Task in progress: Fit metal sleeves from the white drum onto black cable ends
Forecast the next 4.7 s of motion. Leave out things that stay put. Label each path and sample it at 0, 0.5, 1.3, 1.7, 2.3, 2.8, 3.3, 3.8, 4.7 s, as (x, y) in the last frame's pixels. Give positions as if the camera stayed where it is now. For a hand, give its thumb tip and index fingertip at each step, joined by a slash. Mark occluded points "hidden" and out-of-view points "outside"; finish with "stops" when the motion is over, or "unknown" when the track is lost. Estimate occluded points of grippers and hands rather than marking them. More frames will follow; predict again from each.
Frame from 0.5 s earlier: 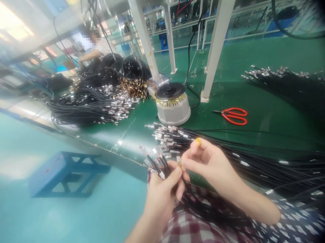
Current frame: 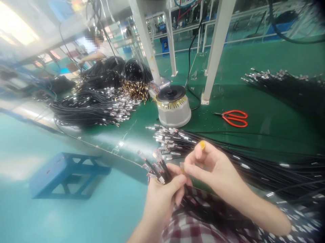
bunch of black cables with metal plugs: (188, 204) (187, 202) (186, 210) (182, 202) (188, 209) (186, 214) (193, 215) (196, 215) (191, 217)
small yellow tape piece: (203, 144) (195, 141) (189, 141) (194, 140) (202, 144) (198, 144) (196, 178) (195, 175) (192, 168)
left hand: (188, 173)/(182, 177) (184, 171)/(182, 178) (198, 183)/(195, 185) (181, 171)/(181, 171) (186, 177)/(184, 174) (188, 178)/(181, 180) (189, 175)/(186, 171) (191, 176)/(189, 180) (183, 171)/(180, 178)
right hand: (184, 165)/(201, 161) (181, 159)/(191, 157) (175, 161)/(184, 156) (181, 168)/(193, 157) (201, 174)/(209, 161) (183, 168)/(192, 161) (209, 189)/(205, 197) (208, 189)/(202, 195) (193, 168)/(200, 159)

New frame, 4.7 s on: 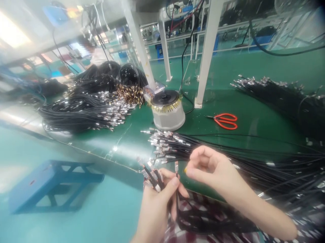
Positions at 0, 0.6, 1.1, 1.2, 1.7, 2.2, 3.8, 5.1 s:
bunch of black cables with metal plugs: (186, 220) (187, 225) (187, 226) (187, 226) (188, 222) (185, 219) hidden (165, 212)
small yellow tape piece: (186, 170) (180, 173) (180, 173) (180, 173) (178, 172) (178, 174) hidden hidden
left hand: (177, 174)/(175, 181) (181, 179)/(176, 168) (181, 179)/(177, 169) (181, 180)/(177, 169) (182, 179)/(175, 168) (181, 178)/(175, 182) unknown
right hand: (187, 170)/(194, 161) (182, 172)/(190, 165) (182, 172)/(191, 166) (182, 172)/(191, 166) (180, 170)/(187, 165) (180, 169)/(189, 163) unknown

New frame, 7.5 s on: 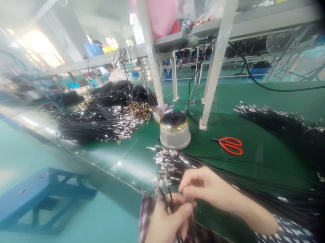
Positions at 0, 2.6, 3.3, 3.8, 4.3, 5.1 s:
bunch of black cables with metal plugs: (181, 236) (187, 228) outside outside outside outside
small yellow tape piece: hidden (187, 123) (191, 189) (189, 197) stops
left hand: (191, 202)/(188, 206) (187, 199)/(186, 201) (193, 205)/(187, 196) (192, 208)/(186, 196) (194, 207)/(190, 198) (194, 203)/(185, 201)
right hand: (180, 193)/(183, 195) (187, 128)/(189, 126) (193, 200)/(199, 210) (191, 200)/(196, 208) (190, 198)/(196, 207) (193, 197)/(195, 205)

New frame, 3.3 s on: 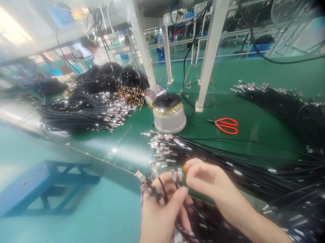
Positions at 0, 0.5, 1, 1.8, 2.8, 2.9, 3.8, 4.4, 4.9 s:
bunch of black cables with metal plugs: (189, 233) (189, 236) (189, 236) (190, 225) (191, 224) (192, 225) (190, 231) (186, 223) (188, 231)
small yellow tape piece: (184, 170) (182, 178) (183, 179) (182, 179) (182, 181) hidden hidden hidden (175, 173)
small yellow tape piece: hidden (184, 169) (185, 170) (185, 173) (181, 169) (180, 169) hidden hidden (191, 166)
left hand: (186, 184)/(181, 177) (185, 188)/(180, 176) (187, 186)/(184, 178) (186, 183)/(178, 181) (188, 187)/(181, 191) (187, 186)/(183, 193) (187, 191)/(182, 191) (175, 181)/(174, 182) (180, 185)/(177, 191)
right hand: (185, 180)/(192, 189) (184, 180)/(189, 187) (183, 178)/(189, 186) (186, 178)/(188, 184) (182, 182)/(184, 187) (181, 185)/(183, 184) (187, 168)/(181, 169) (190, 176)/(184, 180) (193, 169)/(188, 158)

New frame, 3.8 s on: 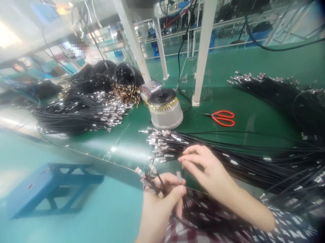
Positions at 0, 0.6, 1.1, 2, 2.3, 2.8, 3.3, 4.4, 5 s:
bunch of black cables with metal plugs: (187, 219) (183, 213) (185, 220) (187, 215) stops
small yellow tape piece: hidden hidden (186, 159) (180, 175) (182, 172) (185, 169) (188, 165) (181, 173) (180, 171)
left hand: (184, 184)/(179, 184) (172, 175)/(171, 176) (177, 178)/(175, 184) (182, 179)/(178, 171) (183, 178)/(176, 172) (182, 178)/(180, 181) (184, 178)/(179, 177) (183, 178)/(178, 172) (180, 174)/(177, 173)
right hand: (184, 162)/(178, 163) (185, 169)/(180, 173) (189, 162)/(184, 152) (181, 175)/(190, 172) (185, 171)/(182, 174) (184, 174)/(186, 180) (188, 164)/(192, 174) (183, 172)/(191, 171) (183, 172)/(191, 171)

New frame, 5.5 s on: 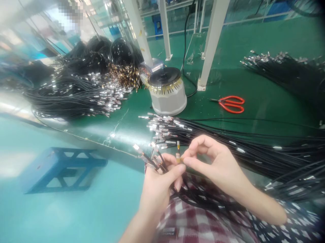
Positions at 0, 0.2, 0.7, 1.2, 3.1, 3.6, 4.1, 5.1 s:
bunch of black cables with metal plugs: (189, 197) (189, 197) (190, 196) (189, 195) (156, 169) (160, 165) (164, 161) (159, 166)
left hand: (186, 164)/(176, 164) (183, 162)/(177, 165) (182, 161)/(182, 166) (183, 164)/(183, 168) (166, 164)/(168, 165) unknown
right hand: (184, 159)/(193, 155) (185, 157)/(197, 153) (182, 156)/(198, 150) (178, 159)/(192, 149) unknown

